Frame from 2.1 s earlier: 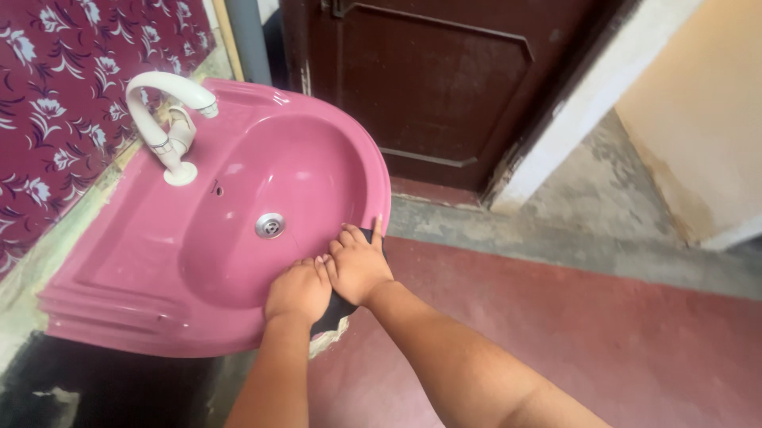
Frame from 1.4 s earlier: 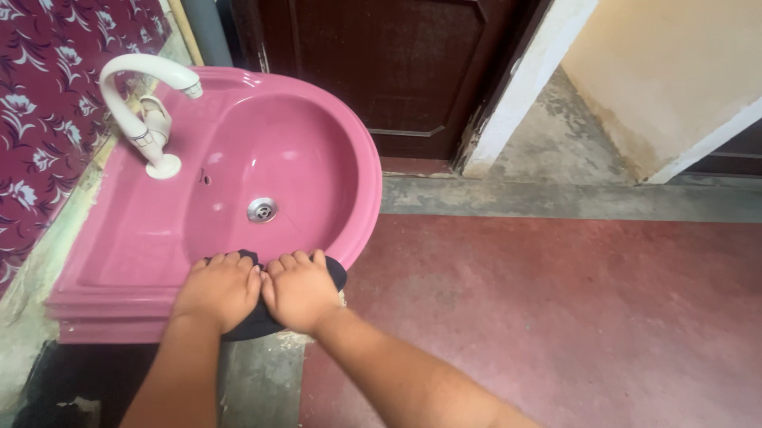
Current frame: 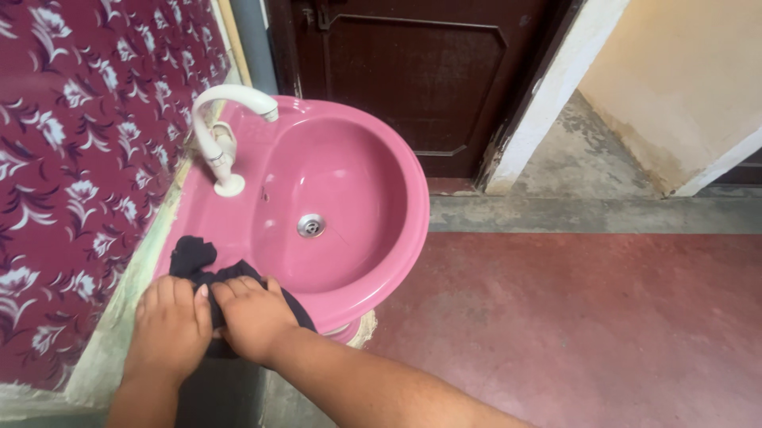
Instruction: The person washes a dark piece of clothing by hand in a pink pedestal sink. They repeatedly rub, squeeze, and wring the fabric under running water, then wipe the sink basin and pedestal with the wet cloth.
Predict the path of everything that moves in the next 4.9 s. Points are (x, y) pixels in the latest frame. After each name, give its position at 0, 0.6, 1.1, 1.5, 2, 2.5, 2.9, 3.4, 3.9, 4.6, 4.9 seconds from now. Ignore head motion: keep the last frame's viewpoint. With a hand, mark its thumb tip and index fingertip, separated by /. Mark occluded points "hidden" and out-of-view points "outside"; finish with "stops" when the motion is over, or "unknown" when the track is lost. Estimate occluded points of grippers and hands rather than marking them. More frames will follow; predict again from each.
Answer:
dark cloth: (224, 295) (311, 311) (293, 294) (278, 301) (304, 303) (301, 305) (301, 307) (355, 306) (284, 298) (268, 286) (263, 264)
left hand: (206, 293)/(190, 292) (320, 279)/(307, 279) (289, 274)/(283, 265) (276, 275)/(270, 262) (318, 292)/(302, 278) (304, 288)/(300, 271) (305, 276)/(301, 264) (352, 278)/(335, 277) (276, 283)/(260, 278) (251, 246)/(242, 225) (243, 208)/(235, 192)
right hand: (220, 335)/(216, 290) (328, 322)/(329, 290) (279, 321)/(295, 269) (265, 328)/(285, 274) (310, 344)/(326, 285) (282, 322)/(316, 279) (283, 333)/(313, 280) (336, 330)/(357, 276) (275, 330)/(280, 280) (253, 272)/(250, 248) (248, 232)/(247, 208)

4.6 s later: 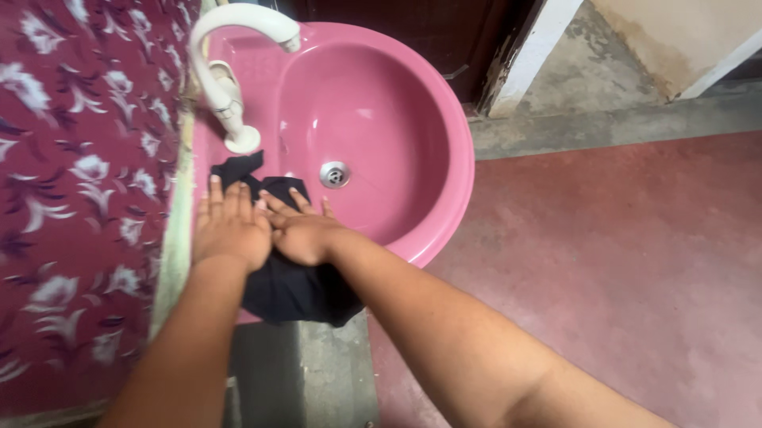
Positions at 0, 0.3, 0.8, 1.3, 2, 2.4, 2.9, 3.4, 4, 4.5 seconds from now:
dark cloth: (286, 247) (274, 224) (272, 227) (286, 256) (386, 244) (380, 241) (368, 236) (348, 214) (346, 122) (353, 159)
left hand: (258, 205)/(240, 182) (239, 162)/(224, 144) (244, 166)/(226, 148) (298, 229)/(246, 215) (391, 231)/(344, 238) (373, 216)/(345, 231) (359, 237)/(329, 226) (353, 204)/(320, 188) (348, 121)/(326, 87) (358, 165)/(328, 145)
right hand: (271, 234)/(259, 207) (255, 189)/(244, 161) (260, 212)/(235, 176) (307, 261)/(303, 232) (409, 236)/(396, 210) (400, 209)/(400, 209) (393, 211)/(397, 212) (360, 225)/(361, 187) (358, 139)/(349, 96) (369, 180)/(366, 143)

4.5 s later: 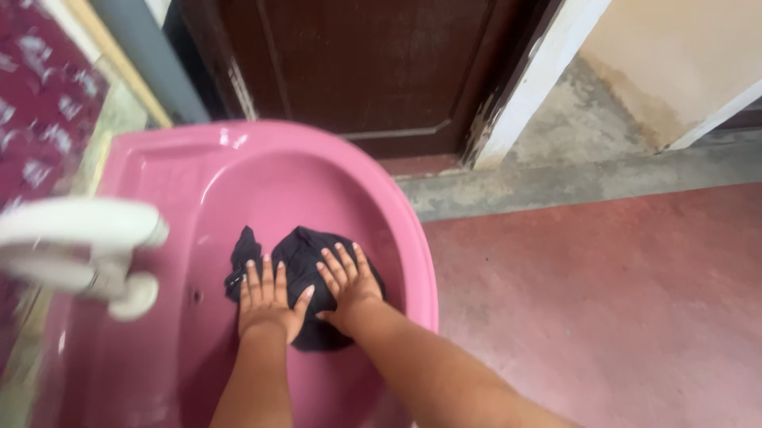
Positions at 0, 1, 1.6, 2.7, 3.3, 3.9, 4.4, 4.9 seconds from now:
dark cloth: (304, 285) (297, 410) (361, 361) (334, 381) (329, 384) (208, 358) (229, 263) (200, 304)
left hand: (310, 292)/(278, 263) (317, 384)/(278, 378) (375, 347)/(358, 368) (351, 373)/(329, 358) (332, 372)/(322, 354) (240, 378)/(229, 342) (233, 255)/(234, 218) (212, 316)/(216, 284)
right hand: (318, 319)/(319, 266) (325, 416)/(327, 393) (379, 357)/(365, 326) (352, 425)/(349, 370) outside/(346, 392) outside (184, 290)/(221, 246) (179, 388)/(193, 341)

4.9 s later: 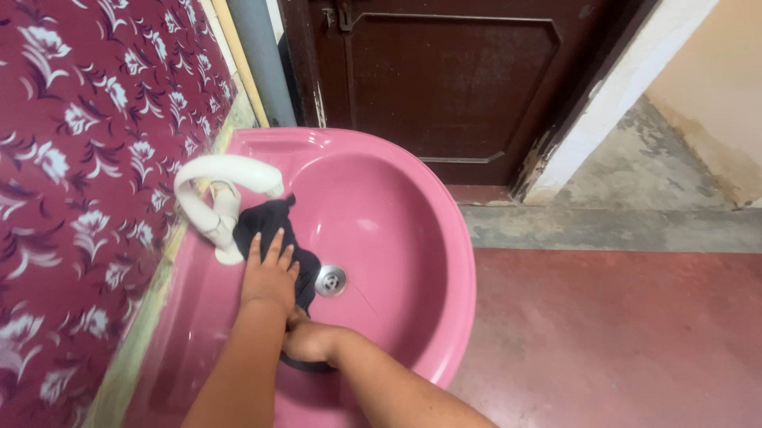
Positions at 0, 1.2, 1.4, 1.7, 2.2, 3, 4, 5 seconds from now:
dark cloth: (283, 273) (348, 341) (347, 310) (347, 279) (348, 233) (353, 260) (350, 315) (362, 222)
left hand: (291, 285)/(295, 260) (358, 362)/(336, 328) (361, 338)/(338, 307) (362, 299)/(335, 273) (359, 251)/(336, 225) (367, 276)/(343, 249) (375, 351)/(352, 307) (378, 241)/(346, 219)
right hand: (262, 337)/(272, 304) (367, 378)/(363, 358) (361, 352)/(363, 318) (363, 333)/(354, 277) (359, 284)/(356, 219) (364, 309)/(368, 250) (366, 386)/(376, 322) (380, 270)/(367, 210)

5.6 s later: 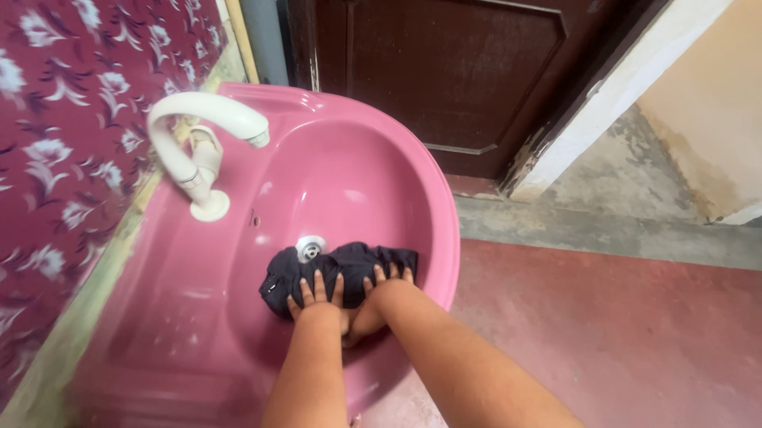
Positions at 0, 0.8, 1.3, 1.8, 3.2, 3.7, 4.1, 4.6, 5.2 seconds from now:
dark cloth: (339, 276) (341, 331) (334, 326) (321, 328) (388, 257) (366, 298) (385, 280) (384, 262) (383, 274)
left hand: (364, 315)/(340, 279) (357, 338)/(338, 322) (350, 348)/(324, 317) (337, 339)/(309, 312) (430, 242)/(386, 260) (398, 307)/(349, 299) (416, 270)/(366, 286) (414, 267)/(374, 267) (398, 278)/(366, 277)
right hand: (345, 349)/(369, 278) outside/(366, 322) (360, 395)/(349, 325) (351, 389)/(352, 319) (427, 257)/(387, 249) (415, 333)/(372, 293) (433, 301)/(390, 266) (427, 284)/(381, 251) (393, 268)/(389, 264)

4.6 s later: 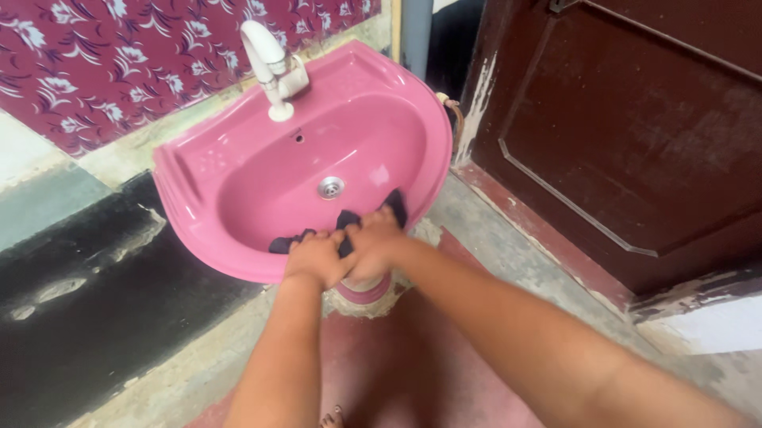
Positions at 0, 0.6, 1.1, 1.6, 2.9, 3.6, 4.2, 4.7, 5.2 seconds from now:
dark cloth: (343, 233) (324, 236) (376, 232) (351, 242) (380, 226) (387, 231) (387, 235) (382, 234) (398, 211)
left hand: (358, 255)/(340, 234) (334, 249)/(322, 232) (379, 226)/(361, 206) (340, 227)/(317, 230) (367, 205)/(362, 223) (375, 215)/(368, 228) (371, 213)/(366, 227) (366, 212)/(361, 228) (376, 195)/(368, 207)
right hand: (356, 274)/(354, 226) (321, 232)/(336, 233) (370, 199)/(386, 199) (340, 225)/(325, 224) (370, 200)/(372, 199) (380, 206)/(385, 207) (387, 217)/(391, 207) (389, 219)/(386, 205) (407, 189)/(396, 177)

